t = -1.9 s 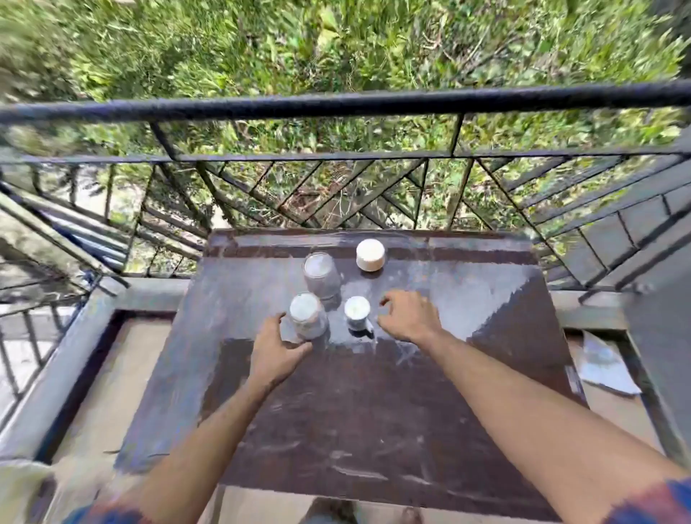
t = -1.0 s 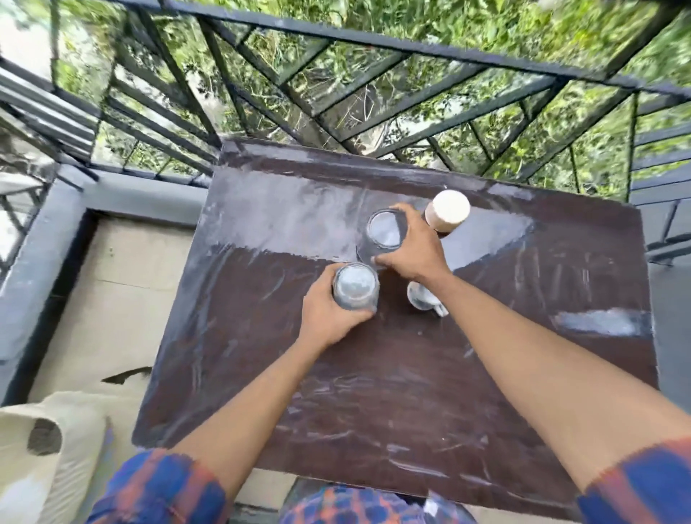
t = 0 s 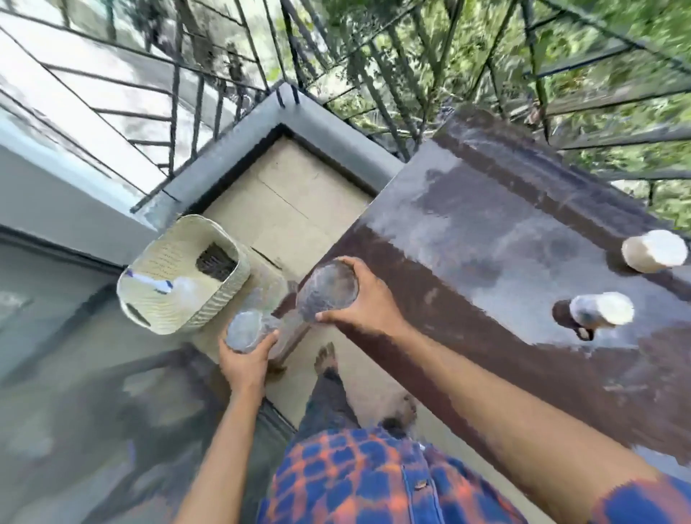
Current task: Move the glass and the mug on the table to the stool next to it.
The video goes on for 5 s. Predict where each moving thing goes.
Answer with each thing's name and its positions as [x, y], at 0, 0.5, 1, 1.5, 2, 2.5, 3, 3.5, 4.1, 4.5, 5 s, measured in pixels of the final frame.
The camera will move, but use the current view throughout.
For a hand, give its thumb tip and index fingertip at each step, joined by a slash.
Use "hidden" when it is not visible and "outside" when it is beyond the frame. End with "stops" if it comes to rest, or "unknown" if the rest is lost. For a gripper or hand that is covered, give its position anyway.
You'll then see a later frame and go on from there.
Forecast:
small clear glass: [252, 332] [214, 356] [207, 352] [204, 349] stops
wide clear glass: [327, 291] [245, 316] [235, 324] [227, 320] stops
white mug with blue print: [600, 310] [600, 310] [600, 310] [600, 310] [600, 310] [600, 310] [600, 310] [599, 308] [513, 286] [376, 345] [233, 347]
cream cup without handle: [653, 251] [653, 251] [653, 251] [653, 251] [653, 251] [653, 251] [653, 251] [640, 246] [593, 334] [491, 334] [295, 321]
left hand: [278, 337]/[241, 326] [236, 356]/[205, 353] [231, 347]/[198, 352] [229, 350]/[190, 353] [229, 338]/[212, 330] [454, 331]/[457, 311] [575, 328]/[578, 283] [596, 325]/[604, 301] [516, 307]/[524, 277] [396, 366]/[377, 336] [253, 351]/[234, 344]
right hand: [315, 315]/[334, 261] [234, 332]/[243, 300] [243, 336]/[231, 308] [241, 334]/[232, 297] [254, 298]/[247, 293] [548, 364]/[549, 361] [657, 314]/[665, 297] [621, 259]/[674, 229] [574, 338]/[616, 324] [474, 345]/[501, 314] [282, 339]/[303, 298]

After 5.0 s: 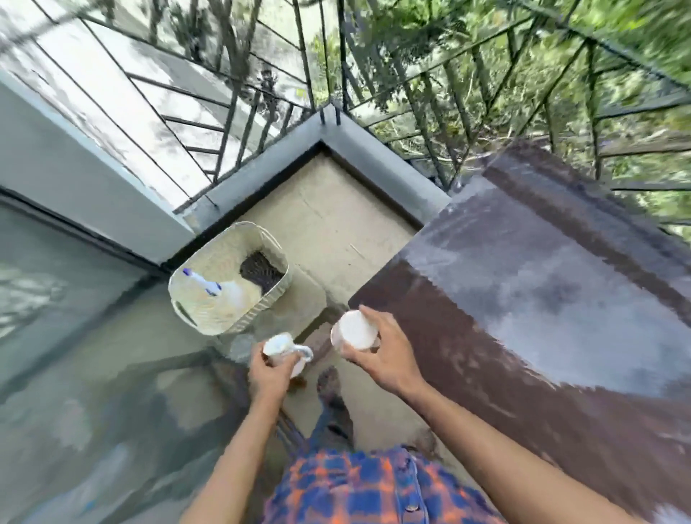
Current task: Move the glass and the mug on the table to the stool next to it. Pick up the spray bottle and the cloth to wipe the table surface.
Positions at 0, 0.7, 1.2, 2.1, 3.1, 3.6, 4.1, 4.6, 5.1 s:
white mug with blue print: [283, 351] [255, 333] [253, 338] [256, 325] stops
cream cup without handle: [354, 332] [301, 301] [296, 301] [290, 301] stops
white spray bottle with blue nozzle: [223, 292] [223, 292] [223, 292] [223, 292] [223, 292] [223, 292] [225, 291] [202, 279] [227, 267]
dark checkered cloth: [260, 271] [260, 271] [260, 271] [260, 271] [260, 271] [260, 271] [251, 268] [246, 270] [330, 243]
left hand: [303, 358]/[284, 349] [265, 333]/[249, 332] [259, 339]/[249, 338] [275, 325]/[250, 321] [247, 329]/[230, 325] [217, 308]/[187, 291] [228, 278]/[205, 273] [184, 259]/[167, 261] [218, 201]/[235, 215]
right hand: [340, 349]/[359, 310] [287, 311]/[303, 284] [286, 314]/[299, 288] [301, 319]/[303, 289] [296, 296]/[299, 277] [251, 282]/[246, 271] [253, 289]/[251, 260] [240, 260]/[239, 259] [324, 236]/[326, 229]

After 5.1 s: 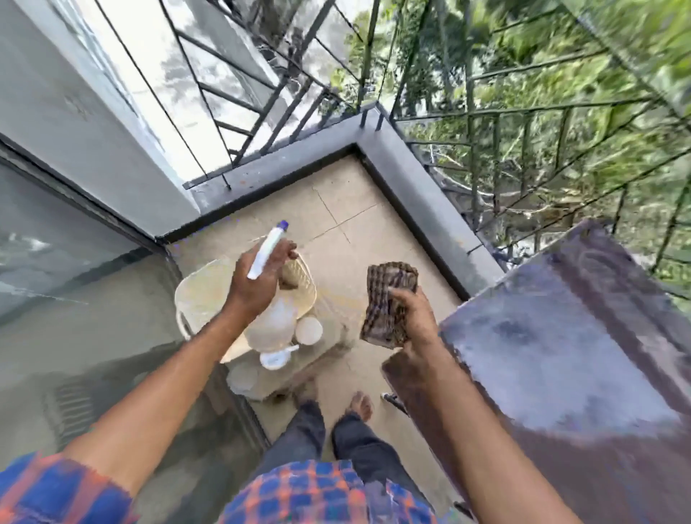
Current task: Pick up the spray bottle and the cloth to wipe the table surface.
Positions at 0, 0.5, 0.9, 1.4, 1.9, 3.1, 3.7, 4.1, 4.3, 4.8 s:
white spray bottle with blue nozzle: [270, 308] [351, 418] [363, 484] [417, 488] [372, 420] [336, 378] [348, 368] [340, 360] [344, 360] [355, 355]
dark checkered cloth: [389, 304] [522, 432] [570, 505] outside [533, 515] [410, 368] [489, 377] [410, 352] [464, 320] [412, 368]
left hand: [286, 239]/[296, 253] [435, 377]/[407, 385] [449, 443]/[415, 446] [503, 475]/[480, 485] [449, 393]/[434, 407] [403, 341]/[391, 357] [413, 331]/[397, 343] [400, 321]/[392, 333] [408, 319]/[395, 334] [419, 316]/[407, 330]
right hand: [385, 295]/[387, 285] [523, 425]/[547, 419] [572, 507]/[594, 493] outside [512, 501]/[552, 515] [401, 386]/[423, 362] [478, 386]/[510, 377] [405, 373]/[416, 345] [459, 336]/[475, 312] [409, 389]/[421, 360]

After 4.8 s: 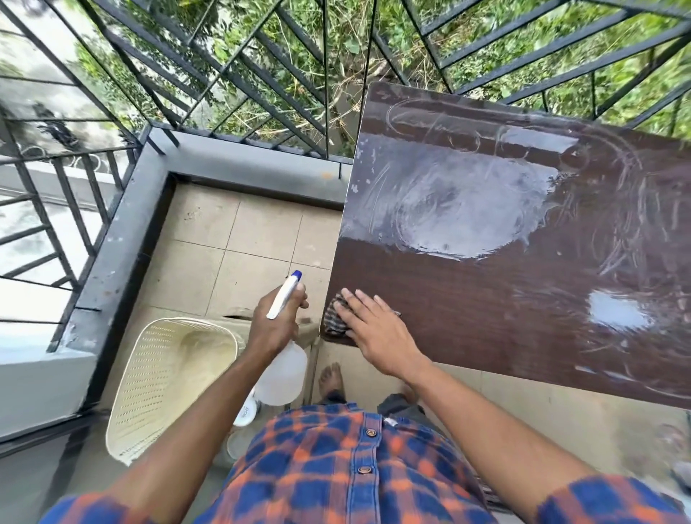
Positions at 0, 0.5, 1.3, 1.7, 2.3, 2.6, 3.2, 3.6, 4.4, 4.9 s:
white spray bottle with blue nozzle: [281, 358] [295, 361] [342, 364] [359, 370] [371, 370] [360, 374] [315, 383] [283, 391] [311, 391] [341, 381]
dark checkered cloth: [340, 317] [332, 313] [382, 313] [459, 318] [496, 320] [494, 310] [469, 323] [326, 306] [373, 338] [428, 289]
left hand: [298, 283]/[303, 299] [314, 288]/[315, 307] [360, 292]/[362, 309] [374, 297]/[376, 311] [392, 296]/[392, 311] [381, 301]/[382, 313] [327, 308]/[331, 322] [293, 316]/[298, 325] [322, 316]/[326, 327] [344, 302]/[349, 313]
right hand: [351, 333]/[341, 305] [337, 327]/[326, 297] [385, 334]/[384, 300] [464, 336]/[464, 310] [532, 329]/[531, 307] [465, 320]/[489, 289] [441, 331]/[465, 309] [324, 337]/[317, 299] [395, 363]/[367, 344] [435, 316]/[422, 287]

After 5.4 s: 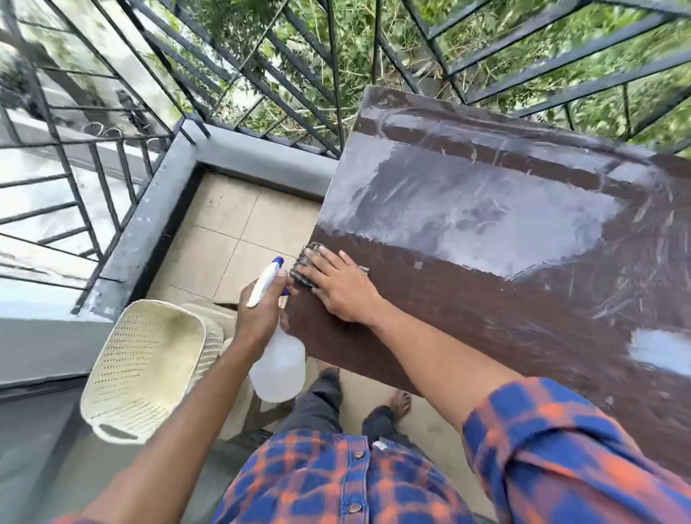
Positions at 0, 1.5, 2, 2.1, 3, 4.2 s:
white spray bottle with blue nozzle: [276, 350] [294, 255] [325, 243] [323, 245] [301, 224] [339, 181]
dark checkered cloth: [312, 266] [380, 175] [510, 232] [449, 225] [337, 176] [534, 125]
left hand: [281, 270]/[292, 286] [308, 181]/[314, 201] [336, 170]/[342, 186] [334, 172]/[340, 190] [311, 158]/[316, 169] [349, 114]/[358, 123]
right hand: [315, 287]/[303, 265] [371, 193]/[377, 169] [480, 246]/[509, 229] [428, 238]/[451, 216] [337, 194]/[330, 176] [515, 131]/[535, 115]

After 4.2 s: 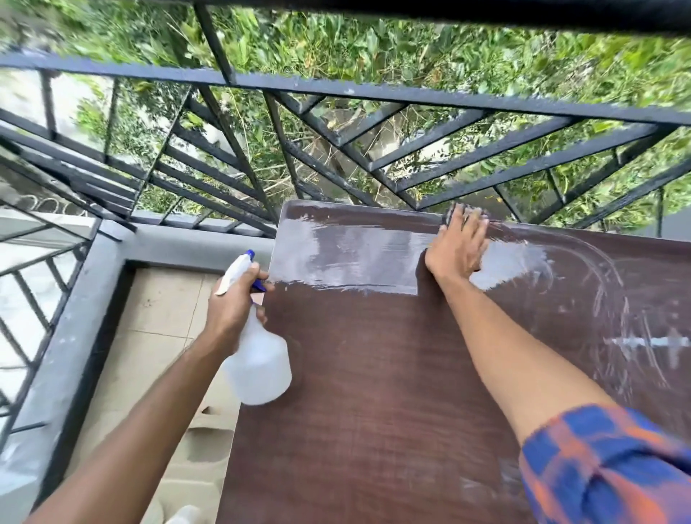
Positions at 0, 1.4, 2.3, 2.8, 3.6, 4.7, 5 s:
white spray bottle with blue nozzle: [256, 349] [254, 370] [231, 423] [225, 456] [185, 523] outside outside
dark checkered cloth: [464, 219] [292, 220] [269, 298] [454, 315] [469, 402] outside outside
left hand: [254, 263]/[267, 273] [254, 280]/[266, 295] [238, 328]/[247, 344] [235, 358]/[245, 373] [210, 420]/[220, 432] outside outside
right hand: [447, 228]/[463, 208] [294, 244]/[283, 214] [271, 333]/[257, 299] [422, 331]/[453, 306] [438, 423]/[467, 398] outside outside

